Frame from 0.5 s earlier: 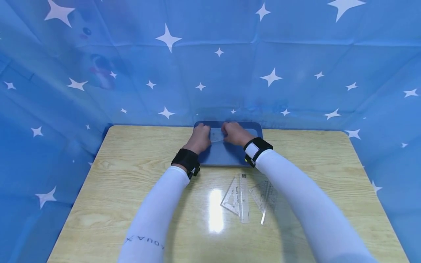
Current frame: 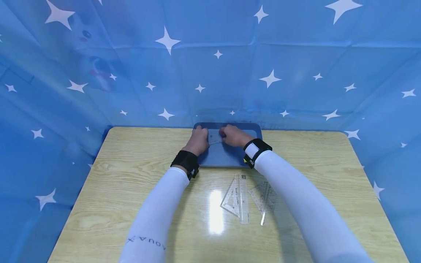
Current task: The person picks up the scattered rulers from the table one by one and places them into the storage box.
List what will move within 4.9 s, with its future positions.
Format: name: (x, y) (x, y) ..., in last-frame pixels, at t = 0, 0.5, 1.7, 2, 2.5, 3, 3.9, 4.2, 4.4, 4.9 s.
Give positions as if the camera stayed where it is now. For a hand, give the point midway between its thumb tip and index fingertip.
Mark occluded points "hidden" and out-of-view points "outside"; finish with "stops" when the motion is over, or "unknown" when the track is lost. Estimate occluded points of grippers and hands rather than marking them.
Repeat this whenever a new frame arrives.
clear triangular set square: (231, 200) (231, 200) (231, 200) (231, 200) (231, 200) (231, 200) (223, 193) (220, 188) (216, 186) (214, 184)
left hand: (207, 139) (208, 138) (206, 136) (209, 146) (215, 163) (222, 178) (221, 193) (216, 191) (212, 191) (208, 186)
right hand: (219, 136) (221, 136) (230, 145) (232, 158) (234, 175) (231, 186) (229, 185) (227, 184) (225, 182) (224, 180)

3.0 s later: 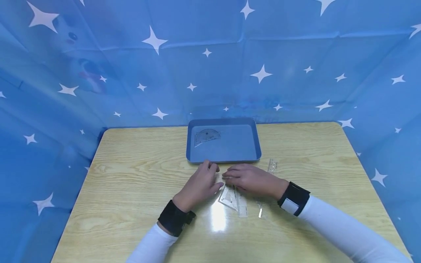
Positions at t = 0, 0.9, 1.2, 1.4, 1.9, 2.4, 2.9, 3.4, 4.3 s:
clear triangular set square: (229, 197) (221, 191) (217, 187) (214, 185) (211, 183) stops
left hand: (219, 176) (218, 191) (214, 189) (210, 189) (206, 185) stops
right hand: (228, 183) (226, 182) (225, 181) (222, 180) (221, 178) (219, 180) stops

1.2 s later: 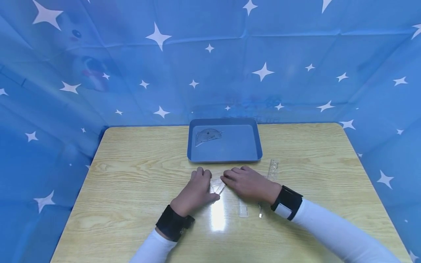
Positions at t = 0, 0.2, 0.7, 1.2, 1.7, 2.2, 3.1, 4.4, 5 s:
left hand: (215, 189) (211, 189) (207, 185) (207, 183) (207, 184) (206, 185) (204, 183) (208, 185) (207, 185)
right hand: (226, 181) (223, 179) (222, 178) (220, 179) stops

